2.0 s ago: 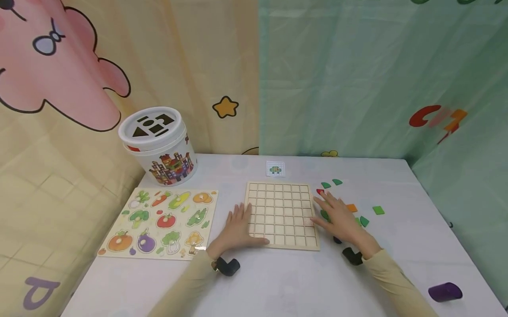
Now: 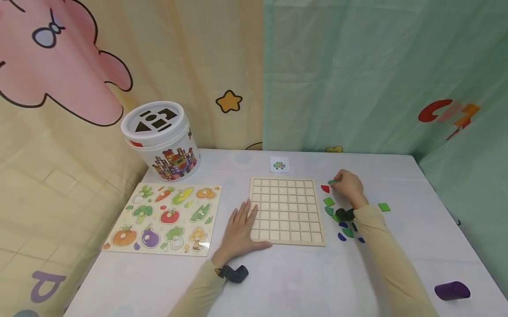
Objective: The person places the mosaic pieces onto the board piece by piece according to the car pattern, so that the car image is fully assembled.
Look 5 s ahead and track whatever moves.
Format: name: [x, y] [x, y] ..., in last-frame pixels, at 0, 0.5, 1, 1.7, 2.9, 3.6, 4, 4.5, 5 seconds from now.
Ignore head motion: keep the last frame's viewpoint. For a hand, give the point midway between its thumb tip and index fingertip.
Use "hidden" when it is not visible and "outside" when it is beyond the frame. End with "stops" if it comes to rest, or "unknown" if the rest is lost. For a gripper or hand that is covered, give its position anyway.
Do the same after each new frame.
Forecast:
dark green quarter-circle tile: [332, 182] [304, 185] [278, 196] stops
right hand: [333, 184] [304, 185] [277, 196] [274, 197] [302, 198] [327, 199] [331, 203] [332, 202] [329, 198]

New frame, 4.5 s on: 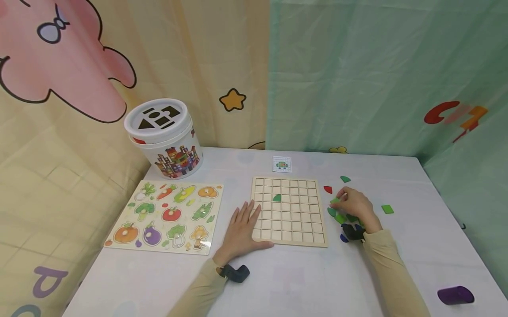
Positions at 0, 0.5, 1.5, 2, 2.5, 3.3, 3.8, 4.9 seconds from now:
light green square tile: [335, 202] [333, 200] [292, 197] [285, 197] stops
right hand: [334, 204] [333, 199] [291, 199] [284, 198] [286, 198] [295, 200] [335, 177] [345, 181]

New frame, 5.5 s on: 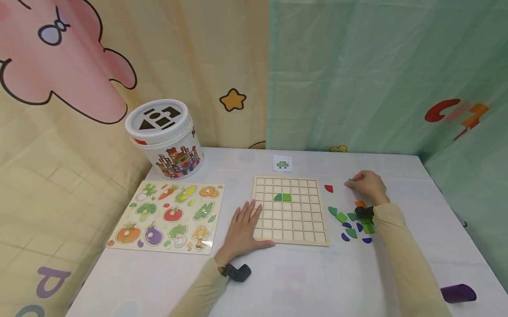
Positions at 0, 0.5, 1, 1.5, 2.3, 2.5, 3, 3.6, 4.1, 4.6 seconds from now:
dark green quarter-circle tile: [350, 180] [345, 181] [312, 188] [296, 195] stops
right hand: [351, 184] [345, 184] [312, 191] [296, 197] [296, 198] [296, 199] [299, 203] [340, 201] [335, 211] [333, 212]

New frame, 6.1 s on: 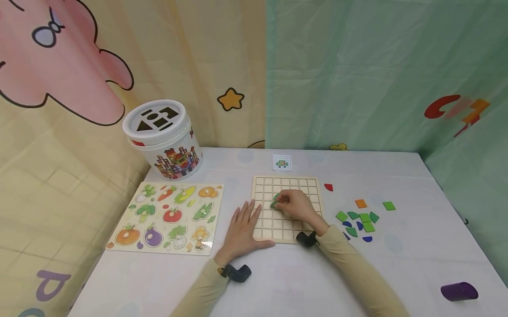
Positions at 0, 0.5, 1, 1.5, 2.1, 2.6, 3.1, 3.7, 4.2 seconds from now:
light green square tile: [341, 216] [341, 216] [341, 216] [341, 216] [341, 216] [341, 216] [341, 215] [339, 210] [333, 206]
right hand: [273, 206] [267, 204] [267, 204] [269, 204] [286, 205] [331, 206] [340, 218] [338, 213] [331, 207]

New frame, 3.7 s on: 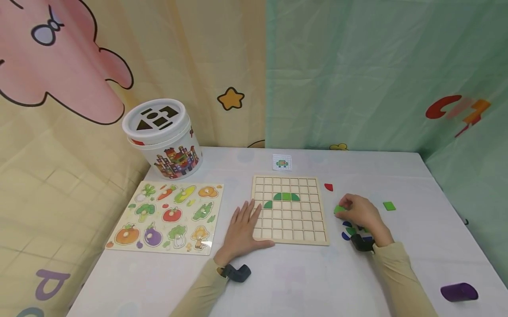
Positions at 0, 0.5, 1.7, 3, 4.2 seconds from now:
light green square tile: [339, 210] [333, 206] [276, 205] stops
right hand: [338, 213] [331, 207] [277, 206] [279, 204] [369, 205]

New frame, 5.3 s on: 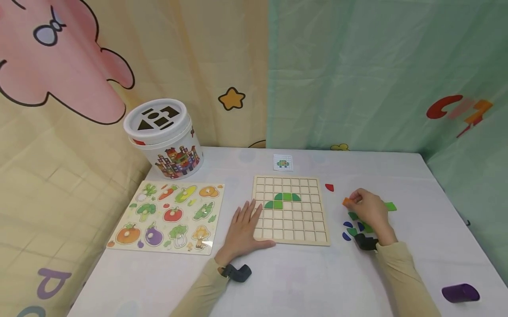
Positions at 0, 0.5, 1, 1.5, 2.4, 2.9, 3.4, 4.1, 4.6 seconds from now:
orange square tile: [348, 203] [310, 202] [288, 205] stops
right hand: [349, 203] [310, 204] [288, 207] [287, 205] [287, 206] [300, 204] [328, 186] [333, 189] [332, 190]

